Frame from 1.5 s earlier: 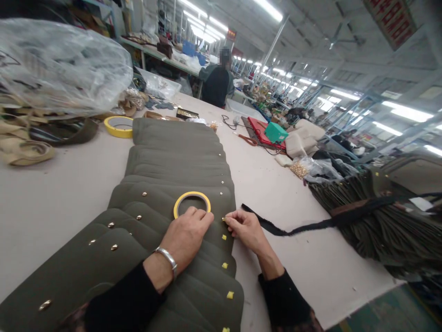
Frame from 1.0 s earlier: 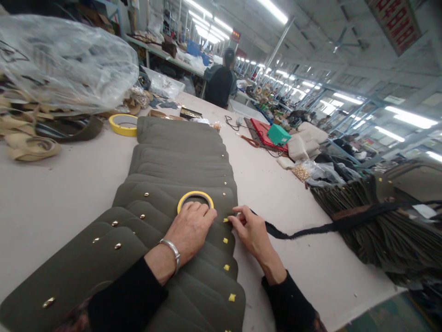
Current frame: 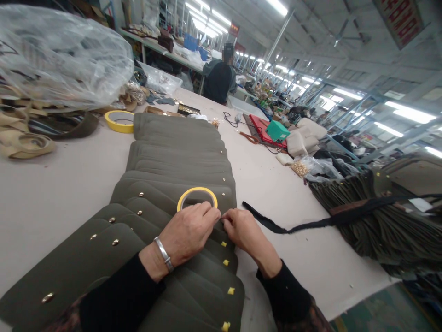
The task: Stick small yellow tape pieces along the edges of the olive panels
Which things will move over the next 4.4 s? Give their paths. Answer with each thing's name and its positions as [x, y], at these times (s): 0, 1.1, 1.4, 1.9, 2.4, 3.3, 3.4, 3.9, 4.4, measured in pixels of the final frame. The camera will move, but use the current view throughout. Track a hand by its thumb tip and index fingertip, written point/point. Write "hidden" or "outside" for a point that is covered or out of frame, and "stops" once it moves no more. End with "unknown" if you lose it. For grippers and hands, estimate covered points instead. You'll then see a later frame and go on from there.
small yellow tape piece: hidden hidden hidden hidden hidden hidden hidden [219, 214] [223, 200]
left hand: [215, 219]/[214, 223] [216, 224]/[219, 226] [218, 226]/[218, 232] [205, 222]/[209, 225] [210, 220]/[210, 223] [216, 222]/[223, 202] [215, 223]/[223, 203] [213, 217]/[215, 222] [206, 222]/[209, 226]
right hand: [227, 219]/[222, 223] [229, 228]/[221, 230] [227, 215]/[226, 219] [226, 208]/[222, 211] [227, 211]/[222, 213] [224, 222]/[217, 218] [224, 221]/[216, 223] [223, 219]/[219, 223] [225, 199]/[223, 202]

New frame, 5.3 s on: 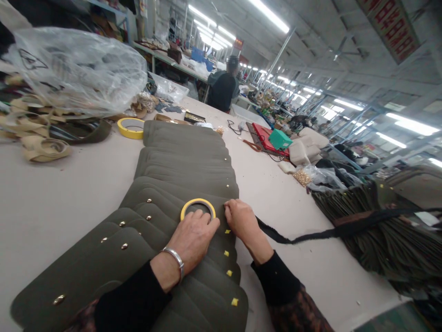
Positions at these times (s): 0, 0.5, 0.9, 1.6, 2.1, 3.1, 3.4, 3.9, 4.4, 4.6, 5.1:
yellow tape roll: [198, 214] [202, 216] [208, 217] [204, 207] [207, 208] [201, 214] [201, 214] [206, 211] [223, 204] [222, 203] [219, 201]
left hand: [213, 227]/[212, 231] [219, 227]/[229, 207] [220, 230]/[227, 218] [217, 220]/[219, 222] [224, 224]/[223, 227] [216, 229]/[218, 234] [216, 228]/[217, 233] [218, 224]/[219, 231] [231, 218]/[242, 201] [232, 216]/[238, 212] [230, 215]/[231, 221]
right hand: [228, 206]/[224, 208] [233, 216]/[228, 210] [229, 229]/[223, 232] [235, 216]/[232, 217] [235, 226]/[234, 228] [230, 228]/[232, 215] [229, 234]/[224, 238] [235, 250]/[233, 259] [242, 220]/[236, 220] [242, 219]/[237, 221] [240, 206]/[239, 211]

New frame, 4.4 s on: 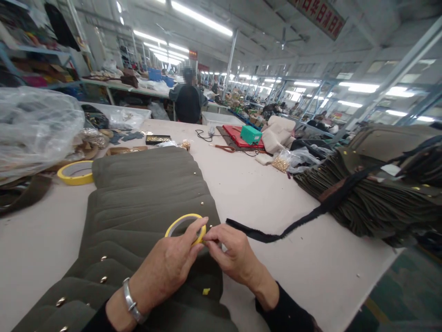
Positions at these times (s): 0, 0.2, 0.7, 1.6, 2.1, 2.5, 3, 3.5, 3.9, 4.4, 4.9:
yellow tape roll: [186, 231] [186, 229] [184, 227] [177, 225] [175, 225] [174, 227] [176, 228] [181, 231] stops
small yellow tape piece: hidden hidden hidden hidden hidden hidden hidden hidden [201, 236] [208, 219] [207, 219]
left hand: [198, 244]/[207, 220] [200, 240]/[207, 233] [199, 240]/[202, 245] [189, 239]/[194, 241] [187, 238]/[194, 241] [186, 238]/[193, 240] [191, 239]/[195, 244] [194, 241]/[201, 219] [194, 240]/[199, 245] [192, 248]/[198, 251] [191, 247]/[197, 249]
right hand: [209, 242]/[202, 245] [211, 240]/[206, 245] [211, 223]/[213, 228] [210, 231]/[209, 237] [215, 223]/[213, 219] [211, 232]/[207, 235] [215, 243]/[211, 248] [204, 239]/[196, 240] [206, 239]/[202, 245] [209, 219]/[210, 224] [211, 216]/[213, 206]

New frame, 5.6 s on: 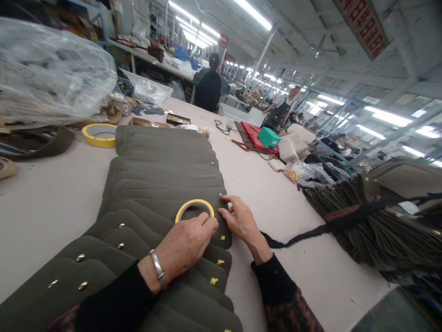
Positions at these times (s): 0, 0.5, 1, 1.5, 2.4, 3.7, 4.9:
yellow tape roll: [195, 216] [198, 216] [203, 220] [198, 219] [196, 217] [204, 219] [196, 215]
left hand: [212, 230]/[211, 235] [214, 229]/[218, 226] [216, 233]/[223, 220] [213, 229]/[214, 235] [206, 233]/[210, 238] [215, 231]/[225, 222] [210, 231]/[212, 237]
right hand: [222, 209]/[222, 198] [228, 225]/[223, 226] [225, 233]/[219, 237] [223, 230]/[219, 234] [227, 223]/[225, 228] [232, 227]/[226, 224] [233, 213]/[231, 218]

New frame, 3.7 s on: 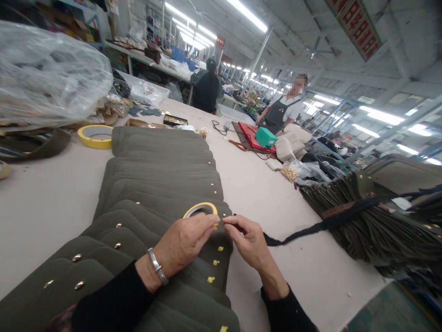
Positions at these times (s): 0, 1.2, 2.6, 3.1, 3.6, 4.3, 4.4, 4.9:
yellow tape roll: [200, 218] [193, 214] hidden hidden [195, 214] [193, 210] [186, 210] [186, 204]
left hand: [212, 229]/[221, 220] [207, 229]/[209, 235] unknown
right hand: [229, 225]/[222, 222] [229, 211]/[229, 217] [210, 186]/[207, 187] [213, 210]/[206, 210] [216, 227]/[210, 227] [230, 211]/[230, 216] [230, 214]/[229, 219] [226, 210]/[224, 215]

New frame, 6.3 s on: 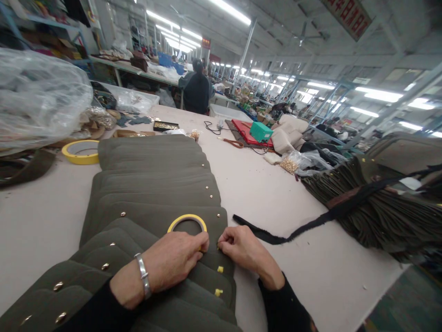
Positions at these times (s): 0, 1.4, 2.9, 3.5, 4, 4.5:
yellow tape roll: [187, 231] hidden [186, 224] [184, 224] [175, 229] [184, 221]

